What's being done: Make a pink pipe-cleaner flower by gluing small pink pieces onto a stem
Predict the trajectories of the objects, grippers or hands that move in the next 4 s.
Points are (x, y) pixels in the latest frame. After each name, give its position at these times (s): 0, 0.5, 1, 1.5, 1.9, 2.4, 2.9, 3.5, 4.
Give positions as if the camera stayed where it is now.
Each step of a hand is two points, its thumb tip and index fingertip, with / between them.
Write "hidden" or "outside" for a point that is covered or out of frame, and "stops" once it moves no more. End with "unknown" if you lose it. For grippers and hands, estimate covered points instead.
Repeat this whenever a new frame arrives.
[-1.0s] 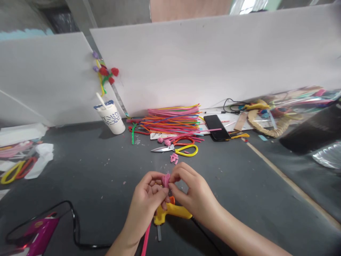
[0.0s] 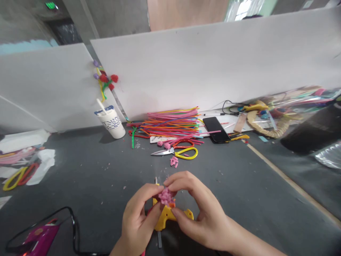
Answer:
pink pipe-cleaner flower with stem: (166, 197) (166, 204) (166, 192) (165, 190) stops
left hand: (160, 201)/(162, 191) (169, 207)/(165, 199) (169, 195)/(161, 184) (170, 196)/(167, 182) (170, 196)/(168, 181) (169, 196)/(167, 183) (167, 197)/(167, 185) (168, 199)/(168, 184) (167, 195)/(168, 183)
right hand: (177, 206)/(168, 196) (175, 211)/(164, 199) (173, 199)/(174, 198) (172, 196)/(167, 199) (174, 192)/(171, 197) (172, 193)/(168, 197) stops

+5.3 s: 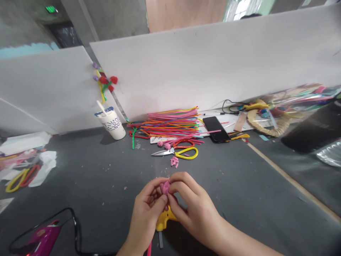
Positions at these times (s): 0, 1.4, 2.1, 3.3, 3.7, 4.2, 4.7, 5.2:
pink pipe-cleaner flower with stem: (165, 188) (167, 189) (159, 182) (139, 187) (142, 174) (145, 174) stops
yellow hot glue gun: (167, 216) (167, 216) (167, 216) (173, 185) (186, 202) (181, 203) (179, 200) (179, 208)
left hand: (170, 193)/(170, 182) (158, 189)/(166, 193) (157, 186)/(151, 175) (144, 186)/(137, 186) (146, 180)/(139, 167) (148, 180)/(143, 167) (149, 179)/(143, 167) (150, 180)/(143, 171)
right hand: (171, 194)/(166, 197) (175, 191)/(163, 181) (175, 197)/(169, 193) (176, 188)/(176, 191) (177, 206)/(181, 216) (176, 201)/(186, 215) (176, 199)/(186, 214) (176, 205)/(184, 220)

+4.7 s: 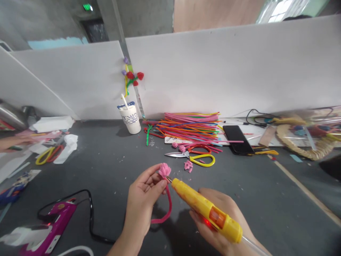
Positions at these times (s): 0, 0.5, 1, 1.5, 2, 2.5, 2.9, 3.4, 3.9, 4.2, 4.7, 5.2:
pink pipe-cleaner flower with stem: (165, 173) (163, 174) (163, 173) (163, 173) (163, 173) (156, 169) (158, 169) (165, 172) (171, 176) (174, 179) stops
yellow hot glue gun: (206, 208) (205, 217) (203, 212) (203, 213) (202, 213) (188, 199) (178, 215) stops
small pink pipe-cleaner piece: hidden hidden hidden hidden hidden hidden hidden (187, 165) (176, 181) stops
left hand: (168, 179)/(162, 165) (168, 180)/(161, 169) (168, 178)/(160, 169) (168, 178)/(160, 168) (167, 178)/(159, 168) (161, 172)/(153, 163) (163, 174)/(155, 164) (169, 177)/(164, 168) (175, 182)/(169, 173) (177, 185)/(172, 176) (177, 186)/(173, 177) (175, 185)/(172, 179)
right hand: (195, 205)/(207, 224) (194, 212)/(204, 229) (193, 209)/(204, 227) (192, 210)/(203, 228) (192, 209)/(202, 227) (188, 205)/(190, 208) (184, 202)/(182, 193) (182, 166)/(182, 161) (183, 182)/(177, 188) (184, 181)/(180, 184) (183, 182)/(178, 185) (178, 183)/(177, 185)

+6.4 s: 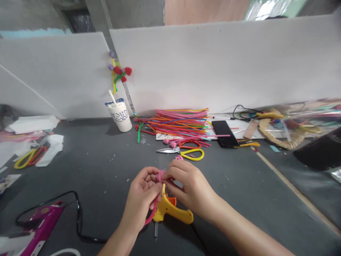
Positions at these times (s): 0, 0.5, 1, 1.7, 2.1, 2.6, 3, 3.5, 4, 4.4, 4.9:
pink pipe-cleaner flower with stem: (161, 177) (161, 177) (156, 183) (174, 211) (168, 202) (154, 171) (144, 166) (173, 187) (170, 210) (174, 188) (173, 188)
yellow hot glue gun: (167, 208) (167, 208) (167, 208) (167, 208) (167, 208) (164, 203) (191, 174) (198, 179) (186, 199) (191, 185) (190, 177)
left hand: (163, 181)/(160, 175) (164, 180)/(160, 174) (160, 186)/(155, 180) (165, 211)/(164, 210) (160, 208)/(158, 194) (156, 174)/(153, 167) (146, 167)/(143, 157) (177, 190)/(170, 175) (180, 194)/(170, 176) (178, 192)/(172, 178) (177, 193)/(171, 179)
right hand: (164, 177)/(164, 186) (167, 175)/(164, 180) (174, 188)/(170, 185) (188, 217)/(175, 193) (184, 217)/(171, 191) (175, 214)/(169, 204) (184, 183)/(185, 184) (178, 184)/(182, 181) (177, 193)/(178, 193) (176, 186)/(176, 179) (172, 186)/(179, 184)

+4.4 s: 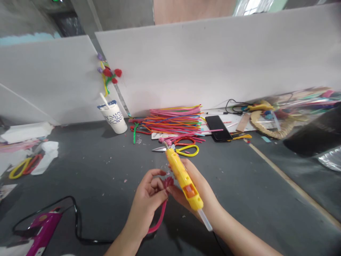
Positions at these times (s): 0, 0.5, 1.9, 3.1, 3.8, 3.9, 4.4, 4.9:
pink pipe-cleaner flower with stem: (168, 184) (167, 184) (173, 180) (170, 187) (168, 186) (168, 186) (166, 189) (166, 203)
yellow hot glue gun: (184, 180) (183, 173) (191, 167) (188, 173) (185, 181) (185, 183) (194, 184) (204, 191)
left hand: (173, 188)/(166, 175) (172, 189)/(165, 176) (150, 173)/(146, 194) (171, 192)/(169, 183) (173, 194)/(166, 201) (173, 193)/(166, 201) (165, 191)/(171, 198) (165, 202)/(176, 203)
right hand: (170, 183)/(170, 176) (167, 183)/(173, 181) (172, 180)/(179, 177) (171, 184)/(174, 180) (168, 189)/(170, 187) (169, 189)/(170, 188) (173, 191)/(176, 185) (174, 203)/(182, 198)

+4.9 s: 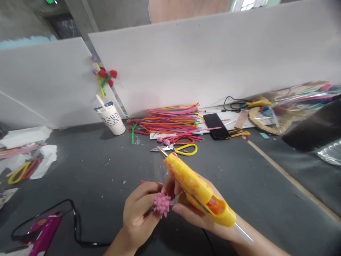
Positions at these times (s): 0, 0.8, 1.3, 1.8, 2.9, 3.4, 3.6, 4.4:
pink pipe-cleaner flower with stem: (163, 204) (163, 182) (142, 171) (142, 170) (142, 169) (141, 169) (141, 169) (136, 168)
yellow hot glue gun: (199, 191) (188, 174) (183, 194) (181, 193) (180, 194) (180, 194) (180, 194) (160, 198)
left hand: (162, 202)/(173, 203) (162, 182)/(161, 175) (142, 168)/(144, 164) (142, 168)/(143, 164) (144, 171)/(142, 163) (144, 171)/(143, 164) (143, 170)/(141, 163) (137, 169)/(136, 161)
right hand: (170, 204)/(177, 198) (169, 183)/(171, 182) (168, 198)/(185, 210) (167, 196)/(181, 207) (166, 195)/(180, 208) (167, 195)/(181, 210) (167, 196)/(180, 209) (167, 204)/(167, 197)

